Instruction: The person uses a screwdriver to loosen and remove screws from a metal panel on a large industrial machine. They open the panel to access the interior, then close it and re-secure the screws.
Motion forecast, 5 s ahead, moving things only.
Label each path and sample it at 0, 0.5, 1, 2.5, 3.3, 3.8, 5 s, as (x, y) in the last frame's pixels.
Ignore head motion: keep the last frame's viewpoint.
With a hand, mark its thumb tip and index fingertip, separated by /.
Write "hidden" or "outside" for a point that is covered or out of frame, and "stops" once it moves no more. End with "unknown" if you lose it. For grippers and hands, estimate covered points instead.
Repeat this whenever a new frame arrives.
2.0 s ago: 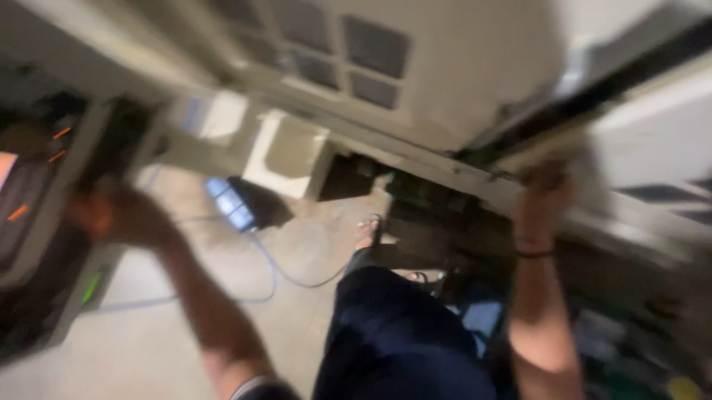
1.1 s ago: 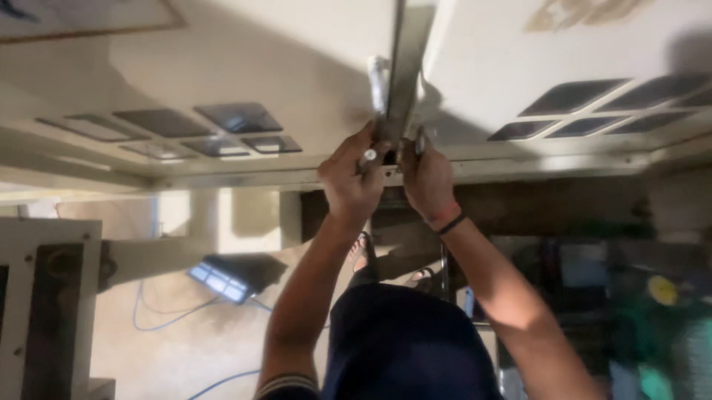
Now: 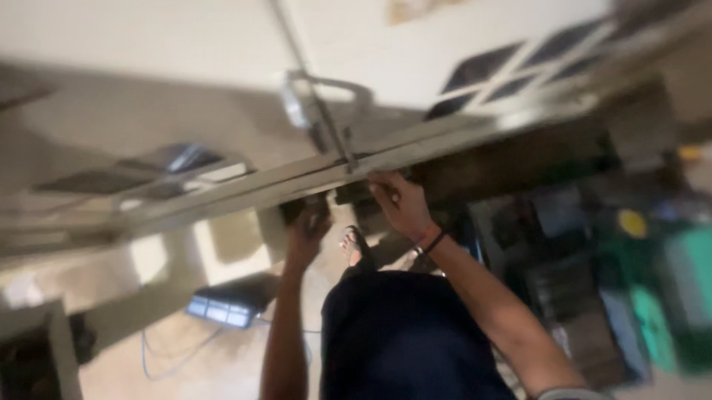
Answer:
steel rod with machined end: (313, 220) (408, 264) (514, 312) (675, 287) (682, 276) (681, 272) (612, 276)
left hand: (330, 220)/(322, 209) (348, 262)/(348, 258) (507, 319)/(503, 305) (668, 284)/(682, 285) (682, 278)/(681, 272) (679, 271)/(688, 268) (616, 288)/(607, 260)
right hand: (375, 188)/(373, 177) (453, 261)/(452, 253) (521, 311)/(524, 299) outside outside outside outside

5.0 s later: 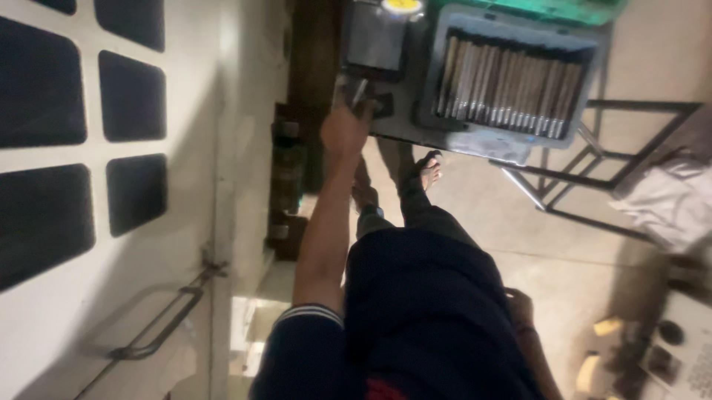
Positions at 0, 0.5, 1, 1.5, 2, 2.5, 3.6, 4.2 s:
steel rod with machined end: (357, 98) (346, 102) (434, 183) (462, 211) (465, 213) (468, 211) (377, 96) (461, 186)
dark rectangular snap gauge: (343, 89) (357, 105) (449, 180) (465, 217) (466, 214) (469, 201) (516, 191) hidden
black U-shaped snap gauge: (382, 106) (382, 106) (382, 106) (382, 106) (382, 106) (382, 106) (387, 101) (461, 179)
left hand: (370, 105)/(339, 90) (372, 104)/(359, 102) (452, 189)/(436, 193) (457, 221)/(456, 204) (453, 222)/(454, 214) (453, 217)/(455, 214) (391, 124)/(370, 117) (474, 206)/(462, 203)
right hand: (491, 280)/(494, 278) (522, 234)/(529, 226) (456, 182)/(443, 177) (464, 201)/(451, 191) (467, 202)/(454, 192) (463, 206)/(455, 194) (519, 181)/(505, 186) (480, 191)/(468, 185)

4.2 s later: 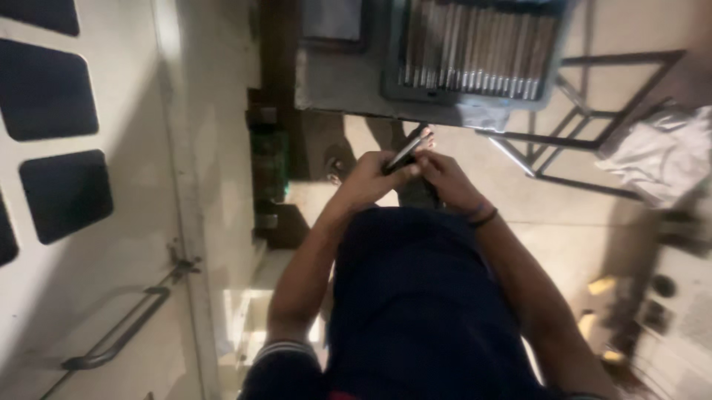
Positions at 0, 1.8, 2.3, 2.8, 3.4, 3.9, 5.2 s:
steel rod with machined end: (403, 153) hidden outside hidden hidden hidden hidden
steel rod with machined end: hidden (469, 174) (465, 164) (454, 180) (450, 187) (438, 154) (452, 180)
black U-shaped snap gauge: (409, 164) (489, 123) (487, 108) (474, 124) (470, 132) (480, 118) (461, 182)
left hand: (416, 171)/(406, 172) outside outside outside outside (430, 165)/(428, 135) (443, 189)/(438, 181)
right hand: (421, 157)/(411, 154) (493, 140)/(485, 153) (488, 128)/(482, 141) (473, 141)/(461, 145) (472, 148)/(459, 148) (480, 121)/(456, 134) (454, 174)/(440, 181)

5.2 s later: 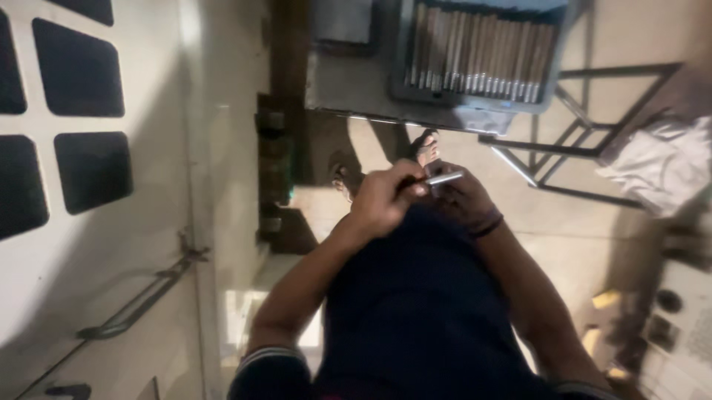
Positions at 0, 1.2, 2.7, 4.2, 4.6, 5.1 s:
steel rod with machined end: (434, 180) (424, 192) (413, 168) (391, 167) (302, 71) (298, 22)
dark rectangular snap gauge: hidden hidden (416, 174) (428, 166) (466, 172) (462, 171)
black U-shaped snap gauge: (437, 181) (422, 182) (318, 70) stops
left hand: (425, 188)/(421, 181) (437, 203)/(424, 190) (401, 175)/(407, 160) (408, 169)/(396, 162) (320, 71)/(313, 67) (305, 27)/(292, 18)
right hand: (439, 174)/(427, 181) (440, 176)/(423, 189) (425, 157)/(417, 155) (443, 148)/(433, 152) (481, 158)/(468, 158) (476, 156)/(462, 159)

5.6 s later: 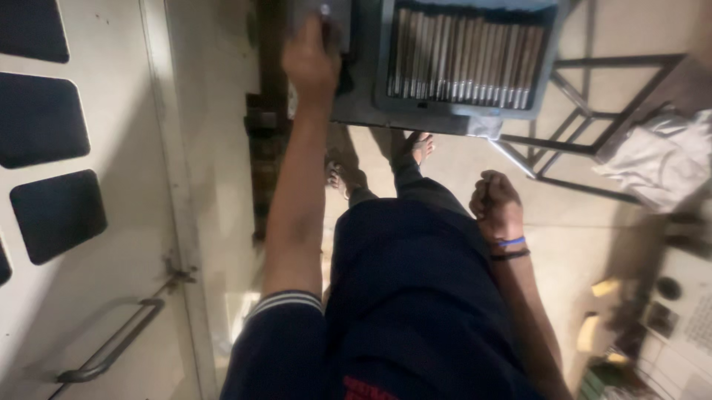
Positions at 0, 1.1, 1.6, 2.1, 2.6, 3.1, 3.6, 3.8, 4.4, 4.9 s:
steel rod with machined end: (326, 27) (340, 48) (302, 188) (336, 173) (474, 29) (394, 28) (382, 35) (382, 34) (397, 38) hidden
steel rod with machined end: hidden hidden hidden (348, 167) (316, 200) (245, 260) (255, 253) (253, 255) (248, 261) (247, 261)
dark rectangular snap gauge: (487, 191) (453, 188) (386, 102) (303, 163) stops
left hand: (331, 25)/(326, 25) (349, 54)/(338, 43) (319, 186)/(309, 184) (353, 178)/(337, 168) (327, 199)/(314, 186) (257, 245)/(248, 240) (262, 243)/(256, 238) (261, 244)/(255, 239) (255, 246)/(249, 244) (255, 246)/(249, 244)
right hand: (498, 175)/(484, 175) (460, 185)/(450, 179) (387, 112)/(392, 106) (352, 149)/(345, 146) (439, 27)/(451, 32) (388, 48)/(402, 34) (369, 52)/(391, 37) (382, 46)/(393, 37) (404, 52)/(412, 42) (418, 1)/outside

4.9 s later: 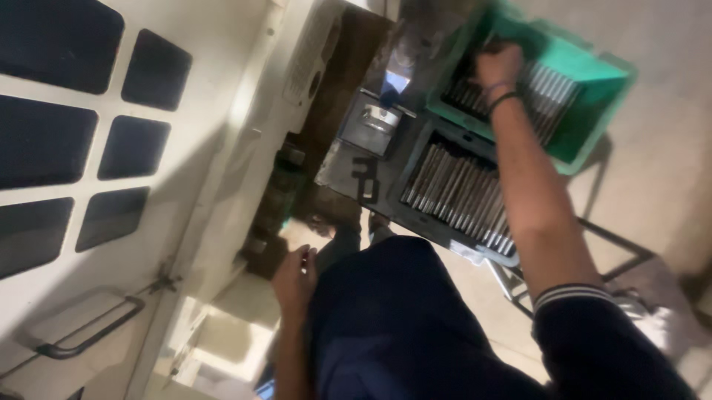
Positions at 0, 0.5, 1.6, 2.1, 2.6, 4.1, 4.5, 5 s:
left cream sliding machine door with windows: hidden hidden (47, 372) (47, 372) (47, 372) (47, 372) (10, 362) outside
right cream sliding machine door with windows: (91, 142) (91, 142) (91, 142) (91, 142) (91, 142) (91, 142) (5, 133) (1, 139)
steel rod with machined end: (304, 263) (301, 264) (300, 256) (300, 260) (118, 353) outside hidden hidden
left hand: (312, 252)/(308, 249) (309, 253)/(305, 251) (307, 246)/(303, 242) (307, 248)/(304, 244) (91, 334)/(72, 339) outside outside outside
right hand: (482, 51)/(484, 47) (488, 65)/(495, 51) (504, 61)/(510, 53) (507, 93)/(518, 93) (460, 185)/(479, 169) (41, 310)/(44, 295) (63, 272)/(62, 279) (58, 284)/(63, 278)

